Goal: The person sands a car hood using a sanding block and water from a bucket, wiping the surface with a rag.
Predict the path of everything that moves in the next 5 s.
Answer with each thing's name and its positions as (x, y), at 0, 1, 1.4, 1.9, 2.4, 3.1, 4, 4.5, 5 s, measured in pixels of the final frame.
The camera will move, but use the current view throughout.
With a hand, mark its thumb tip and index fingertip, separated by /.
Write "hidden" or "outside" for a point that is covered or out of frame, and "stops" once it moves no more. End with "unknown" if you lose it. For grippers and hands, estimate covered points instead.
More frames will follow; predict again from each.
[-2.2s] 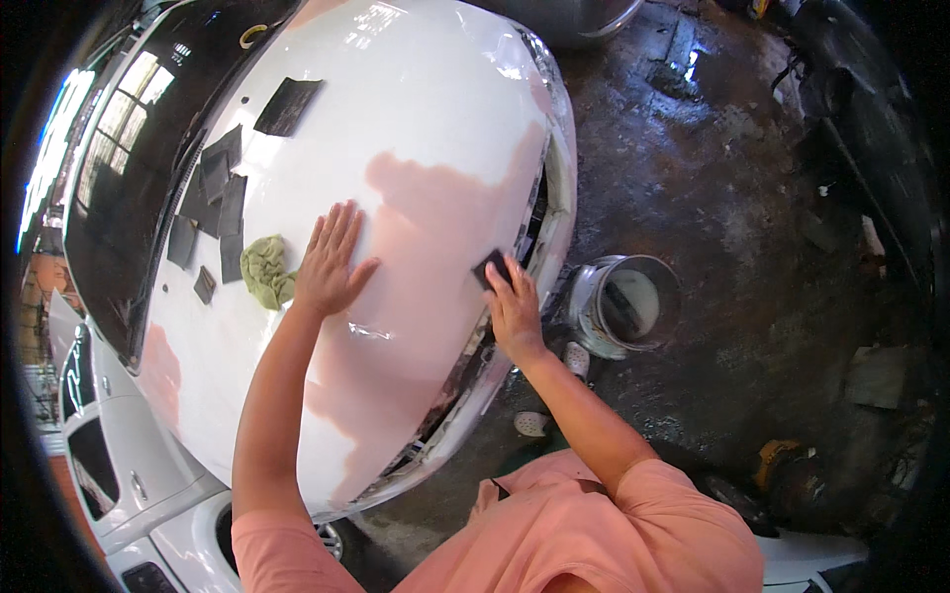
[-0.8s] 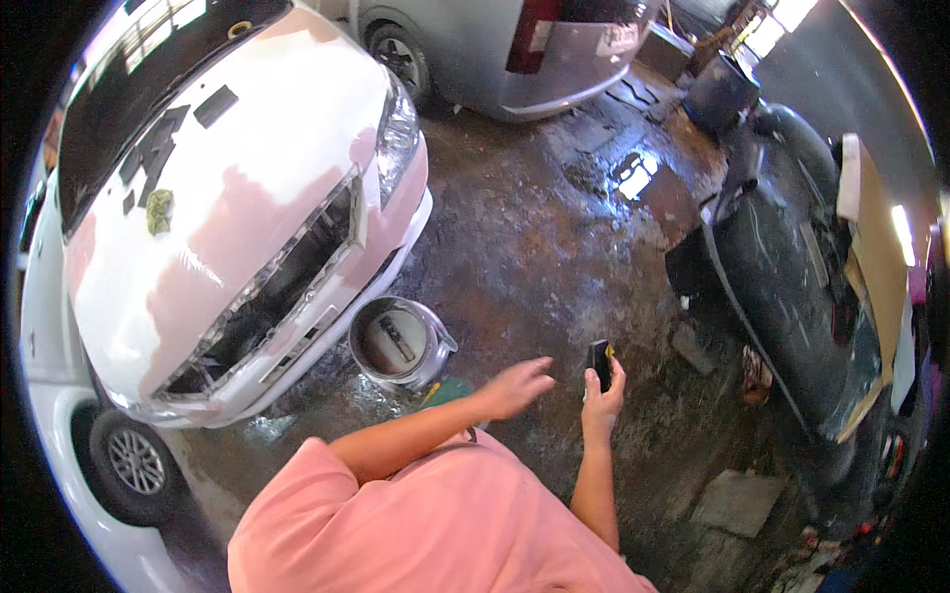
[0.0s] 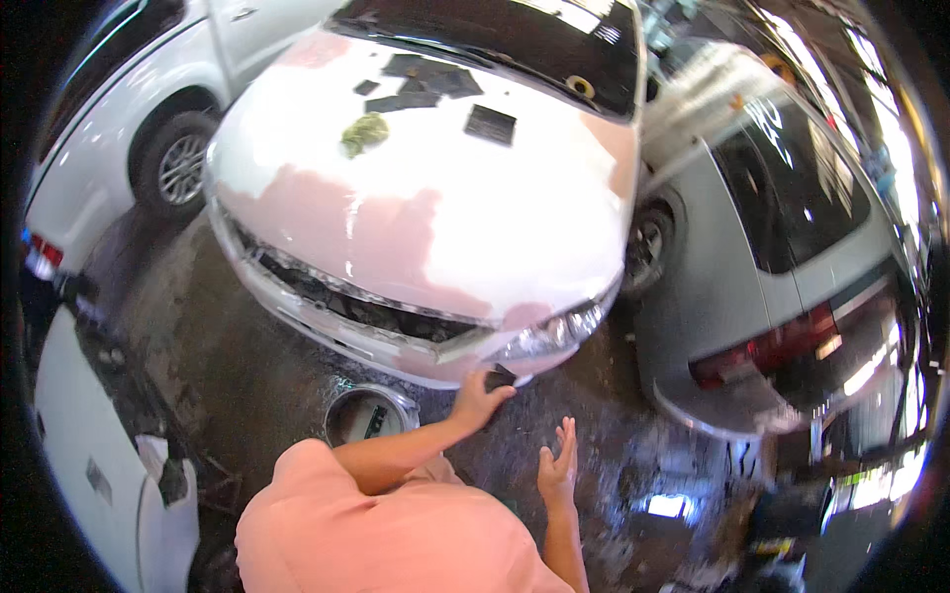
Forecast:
black sanding block: (499, 380) (363, 271) (315, 243) (329, 251) (350, 262) (271, 242) (280, 215) (293, 200) (305, 195)
green rag: (364, 133) (358, 135) (357, 166) (353, 166) (352, 163) (341, 167) (341, 164) (356, 151) (429, 151)
left hand: (508, 392)/(489, 375) (373, 268)/(354, 263) (325, 242)/(308, 243) (330, 248)/(315, 248) (348, 256)/(332, 255) (283, 239)/(271, 242) (301, 215)/(285, 217) (313, 202)/(298, 204) (322, 199)/(308, 200)
right hand: (542, 452)/(567, 421) (355, 146)/(357, 125) (351, 166)/(352, 154) (351, 165)/(350, 151) (352, 164)/(345, 142) (341, 169)/(333, 145) (340, 168)/(330, 151) (354, 164)/(357, 152) (429, 168)/(427, 151)

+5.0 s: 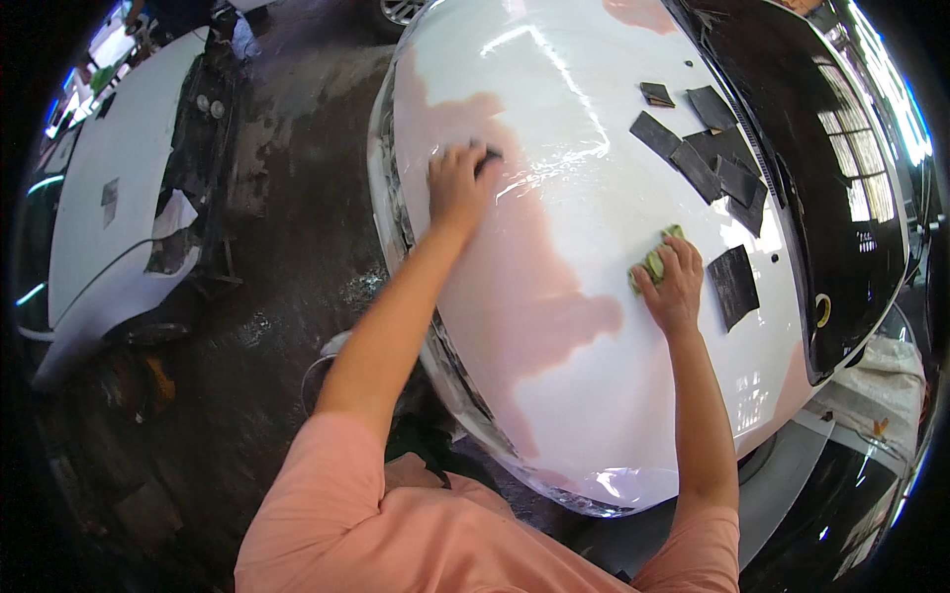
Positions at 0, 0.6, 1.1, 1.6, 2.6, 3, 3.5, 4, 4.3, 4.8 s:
black sanding block: (484, 159) (535, 267) (541, 264) (560, 262) (507, 287) (529, 292) (542, 293) (537, 271) (647, 253) (627, 276)
green rag: (656, 259) (667, 278) (667, 272) (665, 274) (663, 266) (671, 296) (672, 309) stops
left hand: (498, 182)/(482, 166) (544, 257)/(534, 235) (551, 256)/(541, 238) (567, 245)/(557, 226) (514, 306)/(527, 280) (536, 309)/(554, 289) (548, 310)/(568, 290) (546, 288)/(562, 265) (632, 273)/(642, 252) (613, 295)/(625, 276)
right hand: (638, 268)/(655, 250) (649, 285)/(677, 262) (648, 283)/(676, 259) (645, 282)/(674, 257) (642, 275)/(669, 252) (654, 305)/(674, 285) (657, 320)/(680, 300) stops

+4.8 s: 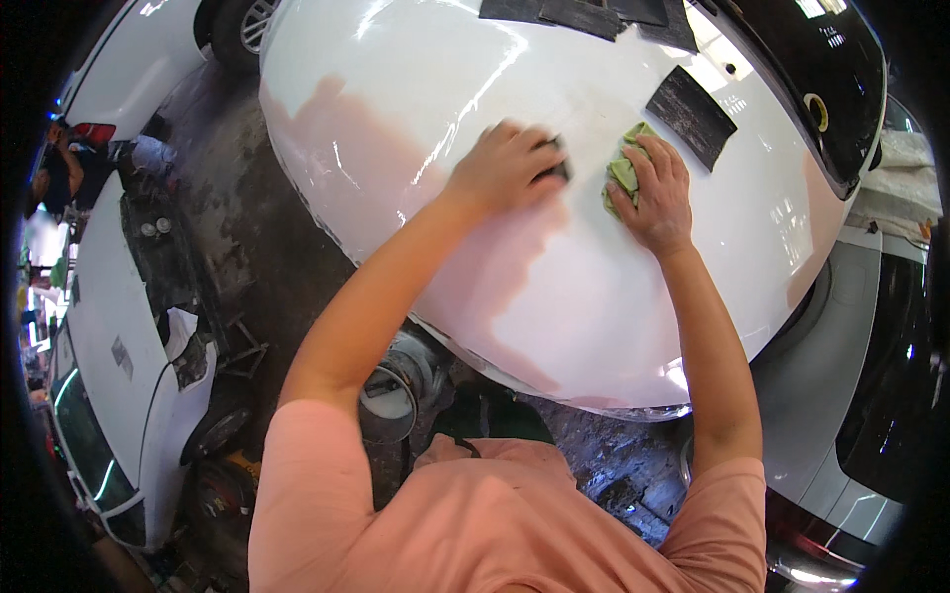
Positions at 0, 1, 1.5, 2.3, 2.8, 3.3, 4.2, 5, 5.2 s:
black sanding block: (549, 160) (569, 135) (396, 71) (408, 173) (344, 177) (339, 196) (375, 240) (376, 238) (332, 214)
green rag: (625, 170) (626, 174) (622, 167) (633, 170) (638, 170) (638, 170) (644, 168) (643, 171) (635, 168)
left hand: (545, 188)/(547, 161) (563, 169)/(562, 146) (420, 81)/(408, 73) (412, 179)/(394, 160) (355, 183)/(340, 175) (348, 197)/(330, 194) (380, 232)/(359, 226) (377, 227)/(358, 227) (340, 210)/(327, 210)
right hand: (613, 183)/(626, 148) (618, 184)/(629, 147) (612, 183)/(625, 147) (619, 183)/(633, 146) (622, 183)/(635, 146) (627, 178)/(638, 143) (632, 178)/(645, 144) (630, 180)/(645, 146) (624, 179)/(638, 144)

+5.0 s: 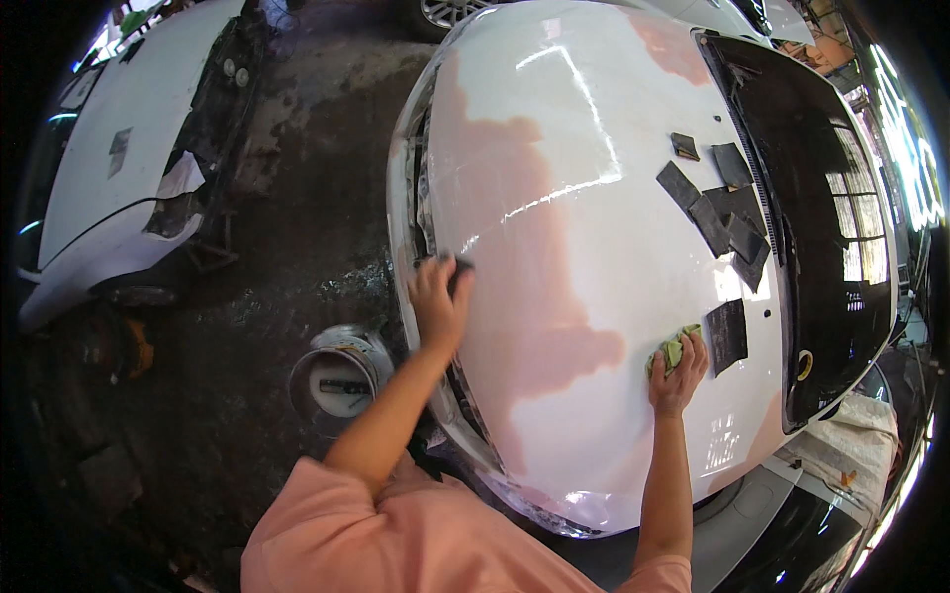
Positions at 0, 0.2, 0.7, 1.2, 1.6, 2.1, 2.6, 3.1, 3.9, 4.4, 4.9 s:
black sanding block: (457, 271) (434, 221) (450, 206) (472, 159) (504, 218) (541, 202) (566, 198) (580, 318) (221, 464) (189, 507) (147, 411)
green rag: (672, 351) (670, 347) (667, 346) (660, 340) (663, 345) (662, 341) (660, 345) (658, 336) (493, 294) (388, 387) (334, 394)
left hand: (466, 264)/(448, 250) (445, 225)/(429, 214) (462, 214)/(447, 199) (491, 180)/(477, 162) (515, 231)/(505, 210) (548, 214)/(539, 193) (570, 207)/(560, 191) (580, 324)/(586, 300) (213, 445)/(210, 436) (176, 478)/(180, 479) (146, 393)/(147, 389)
right hand: (660, 352)/(684, 336) (657, 350)/(682, 333) (656, 348)/(680, 330) (651, 347)/(675, 330) (653, 351)/(678, 335) (649, 350)/(674, 333) (647, 353)/(674, 336) (648, 346)/(673, 330) (467, 327)/(472, 306) (371, 394)/(389, 385) (400, 335)/(443, 338)

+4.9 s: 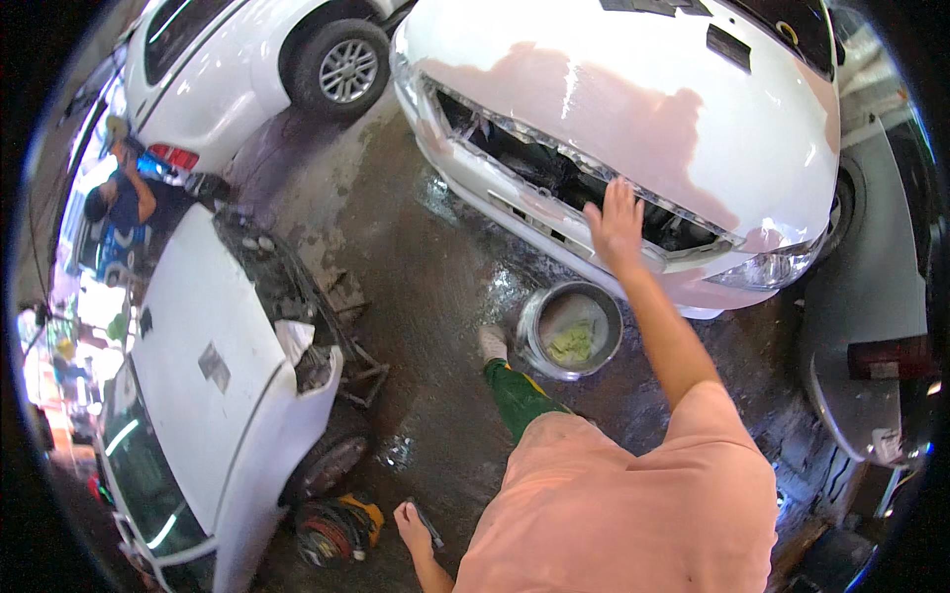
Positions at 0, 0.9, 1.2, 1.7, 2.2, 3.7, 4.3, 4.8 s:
black sanding block: (422, 522) (351, 312) (356, 277) (347, 261) (349, 264) (360, 247) (394, 215) (398, 195)
left hand: (409, 506)/(407, 504) (361, 304)/(358, 308) (365, 271)/(364, 274) (356, 257)/(355, 257) (358, 259)/(357, 262) (366, 249)/(363, 248) (399, 213)/(395, 215) (405, 194)/(401, 195)
right hand: (586, 211)/(610, 186) (651, 71)/(681, 71) (630, 96)/(663, 93) (607, 126)/(644, 119) (639, 87)/(672, 86) (598, 155)/(635, 145) (650, 52)/(680, 53) (624, 86)/(658, 82)

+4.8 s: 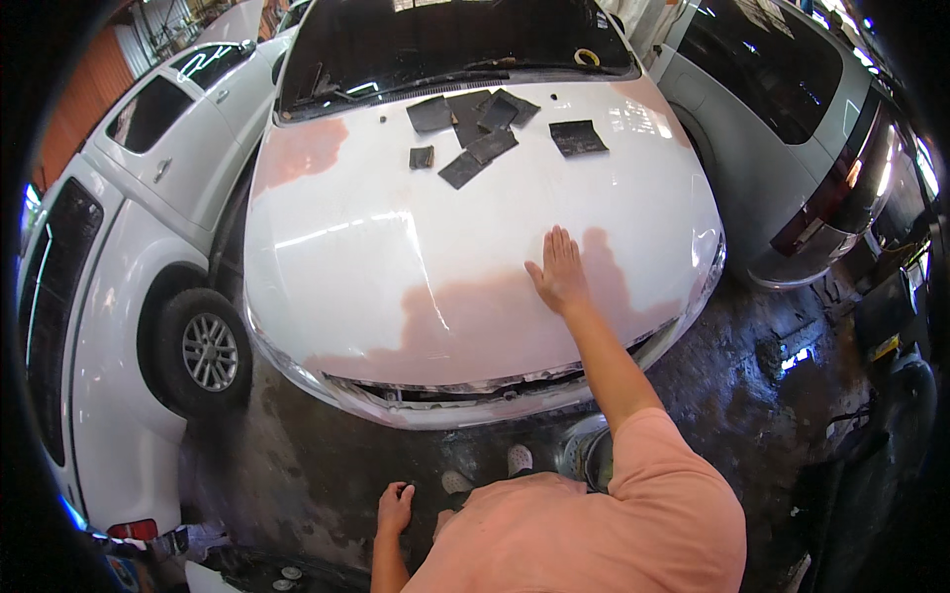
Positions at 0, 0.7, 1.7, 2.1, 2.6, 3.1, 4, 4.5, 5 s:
black sanding block: (402, 491) (402, 474) (403, 502) (407, 493) (411, 498) (401, 485) (394, 444) (392, 390) (462, 424)
left hand: (410, 488)/(403, 486) (413, 472)/(404, 469) (413, 496)/(404, 497) (419, 489)/(409, 489) (422, 493)/(411, 491) (414, 483)/(404, 479) (403, 445)/(399, 437) (404, 395)/(393, 365) (463, 415)/(453, 406)
right hand: (529, 263)/(552, 232) (536, 343)/(560, 309) (551, 225)/(573, 201) (560, 267)/(582, 239) (564, 316)/(588, 285) (557, 361)/(583, 330) (544, 340)/(584, 337) (435, 417)/(453, 392) (457, 446)/(481, 419)

